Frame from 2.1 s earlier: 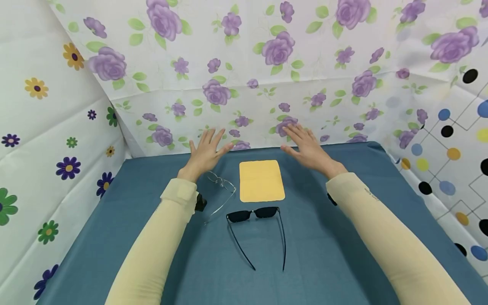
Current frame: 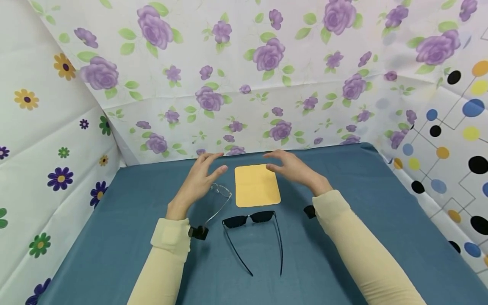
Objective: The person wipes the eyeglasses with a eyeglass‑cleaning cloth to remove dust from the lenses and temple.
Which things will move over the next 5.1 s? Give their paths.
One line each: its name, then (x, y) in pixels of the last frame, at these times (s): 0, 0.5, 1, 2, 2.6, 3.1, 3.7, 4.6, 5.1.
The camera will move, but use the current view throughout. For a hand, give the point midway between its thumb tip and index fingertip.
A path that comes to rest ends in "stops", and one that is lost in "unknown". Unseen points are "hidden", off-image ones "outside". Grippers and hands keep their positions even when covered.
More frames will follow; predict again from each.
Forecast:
left hand: (223, 160) (222, 175) (224, 183) (224, 194) (225, 198) (227, 200) stops
right hand: (261, 162) (264, 168) (264, 172) (261, 178) (260, 178) (262, 182) (263, 186) (269, 182) (268, 185)

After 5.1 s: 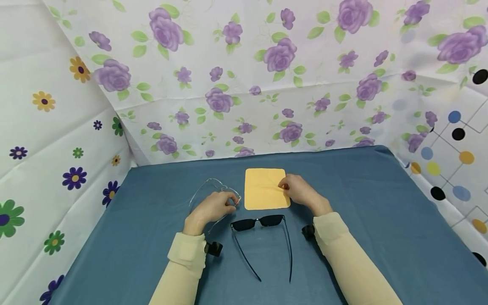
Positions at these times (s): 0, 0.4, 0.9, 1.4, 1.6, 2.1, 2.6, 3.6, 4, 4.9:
thin metal-frame eyeglasses: (225, 187) (225, 187) (225, 187) (225, 187) (225, 187) (234, 184) (234, 183) (230, 181) (233, 183) (246, 182)
yellow cleaning cloth: (266, 188) (267, 188) (267, 191) (268, 193) (267, 193) (274, 186) (276, 188) (279, 185) (280, 183) (277, 176)
left hand: (235, 205) (235, 206) (234, 205) (235, 205) (235, 206) (234, 203) (236, 199) (229, 185) (229, 179) (228, 171)
right hand: (277, 187) (277, 187) (277, 185) (274, 186) (271, 189) (273, 180) (273, 178) (275, 176) (277, 174) (276, 166)

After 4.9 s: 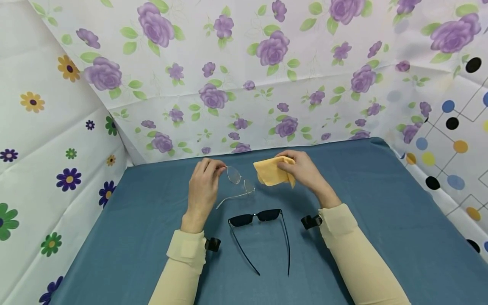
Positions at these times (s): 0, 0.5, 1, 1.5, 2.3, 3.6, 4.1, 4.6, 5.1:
thin metal-frame eyeglasses: (242, 179) (246, 174) (248, 175) stops
yellow cleaning cloth: (273, 171) (277, 166) (279, 165) (267, 161) (254, 167) (246, 168) (244, 168) (247, 168) (252, 169)
left hand: (223, 168) (223, 166) (225, 159) (232, 159) (234, 159) (224, 154) stops
right hand: (272, 161) (275, 155) (276, 156) (267, 152) (246, 165) (246, 175) (246, 174) (246, 170) (249, 168)

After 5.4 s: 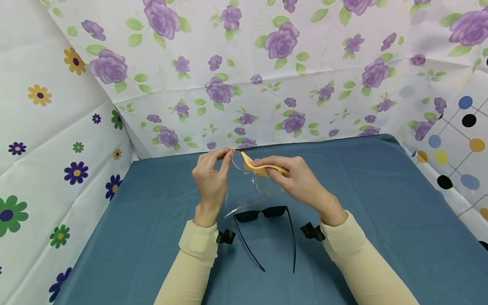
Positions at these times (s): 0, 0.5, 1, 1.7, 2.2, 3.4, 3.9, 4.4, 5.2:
yellow cleaning cloth: (259, 168) (272, 169) (268, 162) (249, 164) (248, 165) (268, 172) (262, 167) (248, 164) (248, 168)
left hand: (229, 150) (232, 150) (239, 153) (237, 154) (234, 152) (233, 152) (241, 155) (236, 154) (223, 149)
right hand: (257, 167) (269, 155) (266, 158) (246, 170) (248, 174) (263, 157) (257, 157) (248, 169) (250, 173)

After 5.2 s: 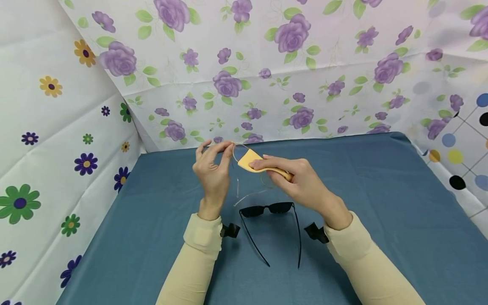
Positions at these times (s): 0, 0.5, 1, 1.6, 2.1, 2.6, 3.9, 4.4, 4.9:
thin metal-frame eyeglasses: (253, 172) (254, 167) (255, 161) (254, 161) (251, 160) (252, 161) (264, 155) (269, 154) (272, 154)
yellow cleaning cloth: (256, 164) (266, 162) (282, 163) (278, 169) (274, 177) (271, 181) (286, 175) (293, 173) (296, 168)
left hand: (230, 144) (229, 143) (228, 143) (228, 142) (226, 141) (228, 142) (241, 144) (241, 146) (243, 150)
right hand: (258, 169) (264, 161) (277, 150) (275, 156) (267, 160) (265, 166) (279, 157) (285, 153) (288, 148)

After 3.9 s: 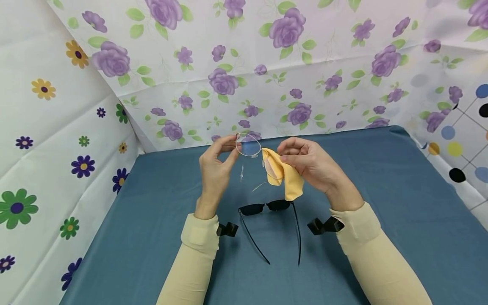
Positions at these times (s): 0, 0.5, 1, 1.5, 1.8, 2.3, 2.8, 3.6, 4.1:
thin metal-frame eyeglasses: (261, 153) (266, 152) (269, 152) (272, 153) (272, 155) (272, 159) (273, 162) (274, 162) (274, 157)
yellow cleaning cloth: (283, 173) (290, 170) (293, 166) (298, 166) (298, 167) (300, 170) (301, 172) (300, 170) (300, 166)
left hand: (237, 142) (237, 145) (239, 149) (253, 157) (259, 157) (263, 163) stops
right hand: (276, 154) (282, 151) (284, 146) (287, 146) (286, 148) (286, 150) (286, 152) (286, 151) (290, 144)

